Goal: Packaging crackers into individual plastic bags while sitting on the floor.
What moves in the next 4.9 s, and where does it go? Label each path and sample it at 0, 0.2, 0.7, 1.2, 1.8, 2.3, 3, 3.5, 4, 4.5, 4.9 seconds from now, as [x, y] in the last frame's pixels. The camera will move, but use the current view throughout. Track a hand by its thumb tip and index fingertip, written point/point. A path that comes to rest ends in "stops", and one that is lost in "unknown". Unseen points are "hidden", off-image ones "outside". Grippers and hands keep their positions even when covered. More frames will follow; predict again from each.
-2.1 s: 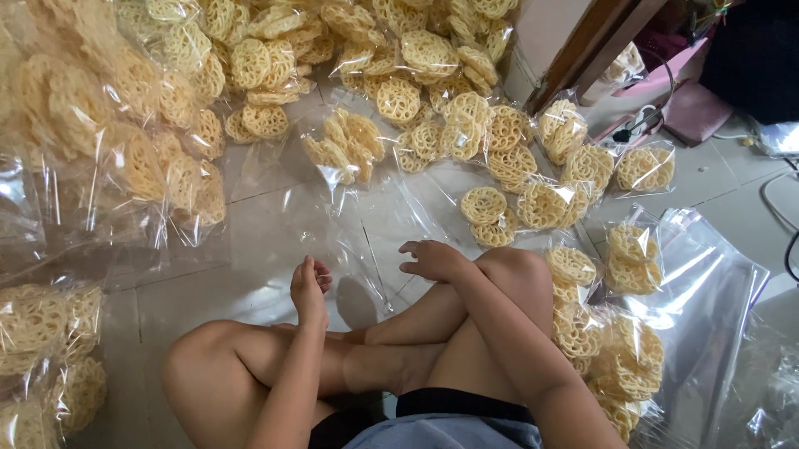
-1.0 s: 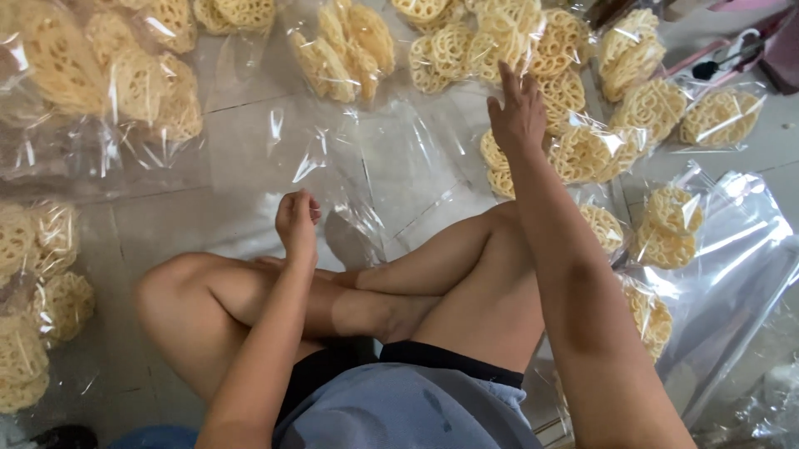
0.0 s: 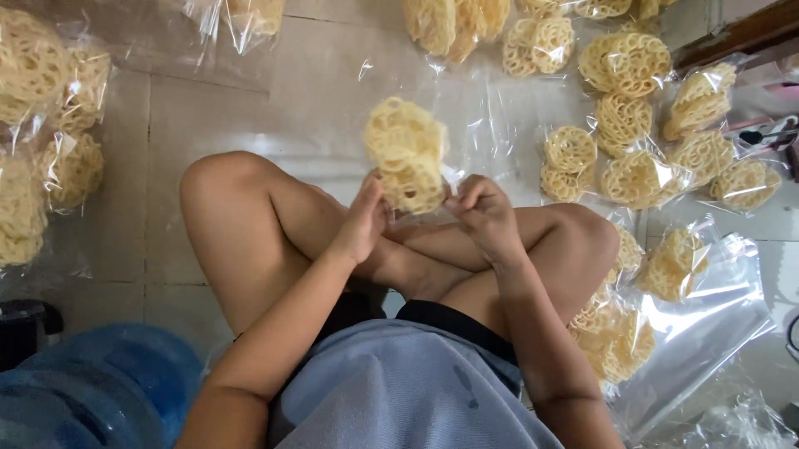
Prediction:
small bag of yellow lattice crackers: [407, 156] [392, 172] [419, 185] [377, 161] [392, 166] [392, 169] [381, 166] [382, 128] [615, 103] [598, 96] [508, 210]
small bag of yellow lattice crackers: hidden hidden [454, 163] [474, 149] [468, 155] [617, 70] [591, 72] stops
large clear plastic bag holding cracker packs: [452, 81] [452, 81] [452, 81] [452, 81] [452, 81] [452, 81] [452, 81] [452, 81] [435, 106] stops
left hand: [380, 180]/[383, 166] [377, 183]/[372, 167] [414, 206]/[401, 167] [361, 171]/[354, 158] [378, 177]/[370, 162] [380, 181]/[371, 166] [367, 159]/[363, 150] [378, 131]/[382, 122] [423, 202]/[444, 156] [417, 177]/[414, 171] [421, 170]/[410, 174]
right hand: [446, 205]/[471, 208] [424, 223]/[440, 213] [443, 185]/[446, 167] [474, 170]/[519, 135] [452, 161]/[470, 116] [638, 114]/[612, 113] [414, 159]/[423, 131] [390, 197]/[399, 146] [630, 132]/[618, 113] [629, 134]/[628, 118] [550, 175]/[546, 172]

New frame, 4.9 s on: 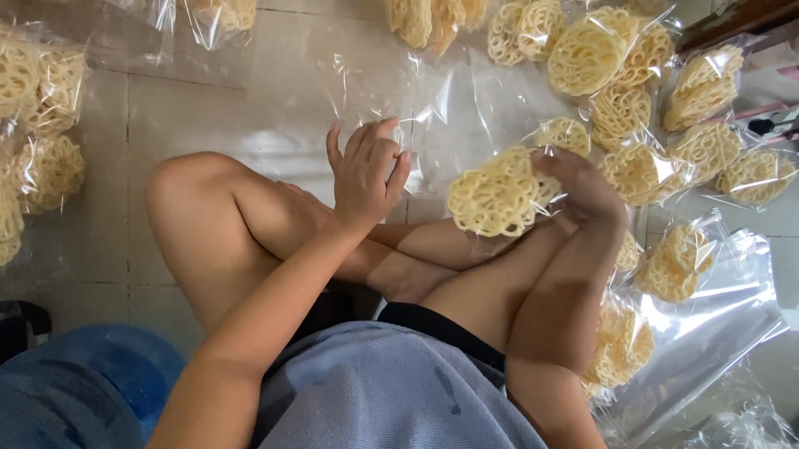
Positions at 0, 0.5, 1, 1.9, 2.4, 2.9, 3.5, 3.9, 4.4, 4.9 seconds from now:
small bag of yellow lattice crackers: [502, 192] [504, 164] [483, 154] [453, 136] [430, 146] [428, 120] [405, 9] [389, 13] outside [370, 11]
large clear plastic bag holding cracker packs: [418, 87] [418, 88] [419, 76] [424, 73] [429, 71] [418, 74] [423, 31] [409, 28] [398, 13] [398, 26]
left hand: [408, 151]/[397, 156] [412, 174]/[400, 178] [410, 181]/[413, 173] [396, 185]/[415, 148] [410, 179]/[432, 142] [411, 173]/[436, 137] [413, 181]/[440, 134] [340, 43]/[294, 21] [355, 56]/[328, 35] [324, 25]/[312, 12]
right hand: [545, 154]/[541, 152] [553, 140]/[550, 146] [517, 129]/[522, 142] [484, 123]/[498, 122] [473, 126]/[479, 131] [448, 149]/[470, 128] [413, 55]/[428, 43] [378, 44]/[413, 13] [364, 21]/[383, 4] [378, 17]/outside

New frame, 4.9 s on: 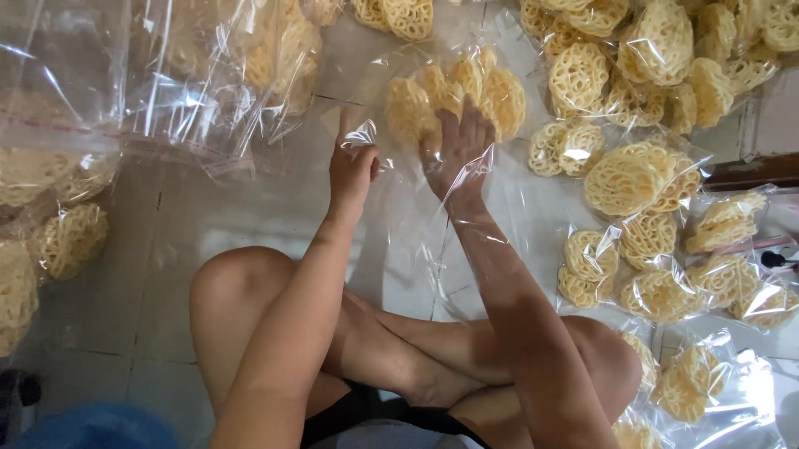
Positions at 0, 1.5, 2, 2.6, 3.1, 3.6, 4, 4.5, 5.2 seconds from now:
small bag of yellow lattice crackers: [412, 110] [435, 104] stops
small bag of yellow lattice crackers: [627, 180] [627, 180] [627, 180] [627, 180] [627, 180] [627, 180] [629, 179] [688, 188] [446, 222]
large clear plastic bag holding cracker packs: [447, 150] [456, 147] [482, 190] stops
left hand: [376, 144]/[364, 125] [375, 134]/[361, 134] [444, 219]/[457, 190] [451, 248]/[459, 224] [461, 262]/[481, 225] [437, 206]/[407, 158] [405, 175]/[360, 145] [404, 174]/[359, 144] [430, 217]/[435, 214]
right hand: [427, 136]/[440, 110] [448, 198]/[443, 162] [517, 288]/[523, 263] [541, 294]/[540, 273] [539, 298]/[537, 277] [634, 231]/[635, 217] [632, 213]/[653, 218] [677, 222]/[680, 230] [478, 263]/[489, 250]

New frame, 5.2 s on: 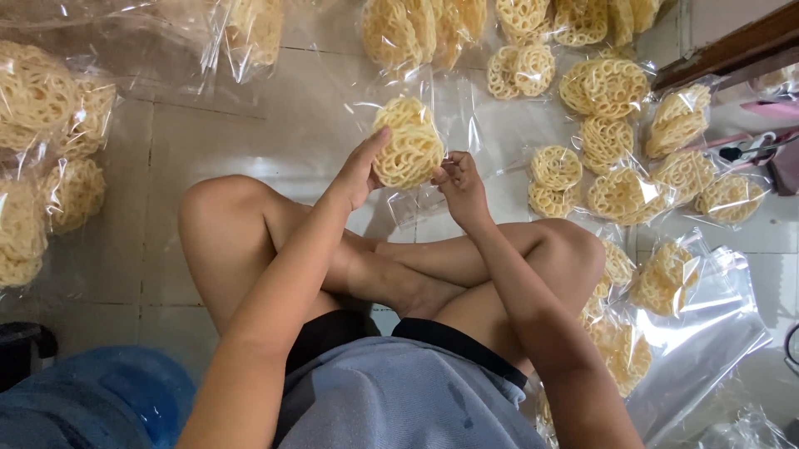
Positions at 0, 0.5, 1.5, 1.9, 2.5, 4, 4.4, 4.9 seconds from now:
small bag of yellow lattice crackers: [407, 142] [409, 152] [519, 88] [522, 90] [507, 112] [383, 70] [345, 18] [334, 25]
large clear plastic bag holding cracker packs: [424, 81] [424, 81] [424, 81] [422, 97] [420, 92] [379, 45] [372, 10] [381, 19]
left hand: [385, 128]/[395, 135] [382, 130]/[391, 142] [406, 186]/[418, 163] [403, 186]/[426, 167] [406, 169]/[420, 146] [392, 164]/[409, 125] [393, 162]/[414, 133] [318, 5]/[320, 33]
right hand: [436, 168]/[447, 157] [421, 195]/[393, 160] [518, 105]/[532, 109] [531, 106]/[546, 113] [550, 109]/[512, 119] [385, 103]/[407, 89] [357, 63]/[378, 19] [346, 62]/[351, 18]

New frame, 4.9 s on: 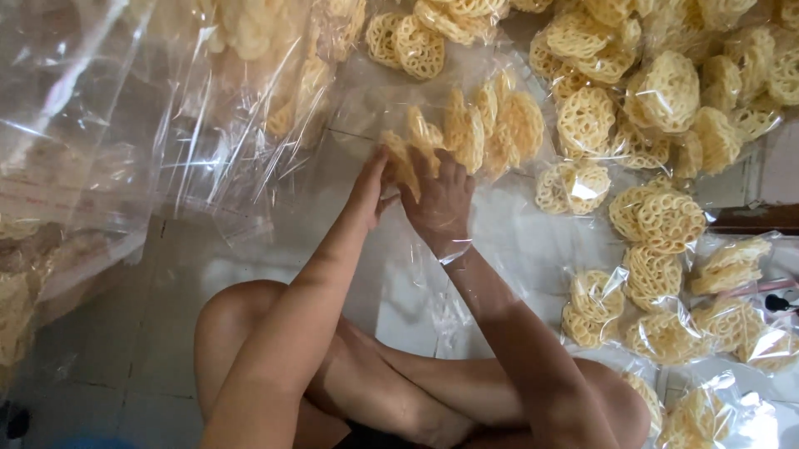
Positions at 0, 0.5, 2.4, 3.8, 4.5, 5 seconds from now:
small bag of yellow lattice crackers: [401, 162] [410, 127] [452, 182] stops
large clear plastic bag holding cracker packs: [456, 175] [521, 267] stops
small bag of yellow lattice crackers: outside outside outside outside outside [680, 373]
left hand: [387, 139]/[378, 146] [379, 148]/[380, 150] [360, 327]/[369, 304] [12, 443]/[42, 424] outside outside
right hand: [402, 183]/[416, 147] [407, 147]/[430, 104] unknown

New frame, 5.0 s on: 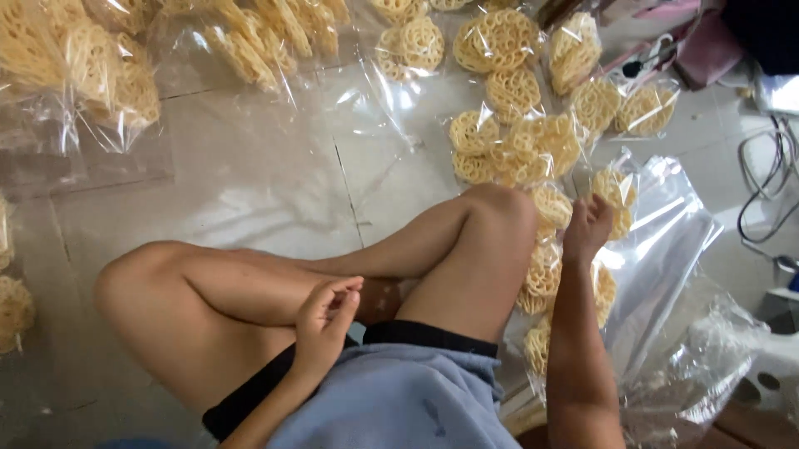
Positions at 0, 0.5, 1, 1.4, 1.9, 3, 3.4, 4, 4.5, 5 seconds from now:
large clear plastic bag holding cracker packs: [318, 87] [318, 87] [318, 87] [318, 87] [318, 87] [318, 87] [318, 87] [318, 87] [318, 87] [280, 124]
small bag of yellow lattice crackers: [544, 150] [521, 146] [505, 97] [503, 89] [447, 106] stops
small bag of round yellow crackers: [473, 146] [473, 146] [473, 146] [473, 146] [468, 148] [351, 238] [339, 270] [424, 125] [455, 109] [397, 163]
left hand: [354, 295]/[360, 279] [355, 275]/[360, 261] [367, 268]/[374, 254] [356, 272]/[359, 256] [356, 265]/[360, 250] [333, 265]/[328, 238] [313, 263]/[327, 257] [343, 173]/[343, 170] [329, 176]/[326, 139] [314, 183]/[302, 156]
right hand: [578, 202]/[592, 197] [577, 142]/[580, 149] [570, 127]/[562, 127] [506, 160]/[522, 137] [508, 159]/[504, 155] [377, 216]/[375, 175] [388, 272]/[363, 241] [453, 138]/[454, 128] [489, 112]/[464, 117] [412, 144]/[425, 141]

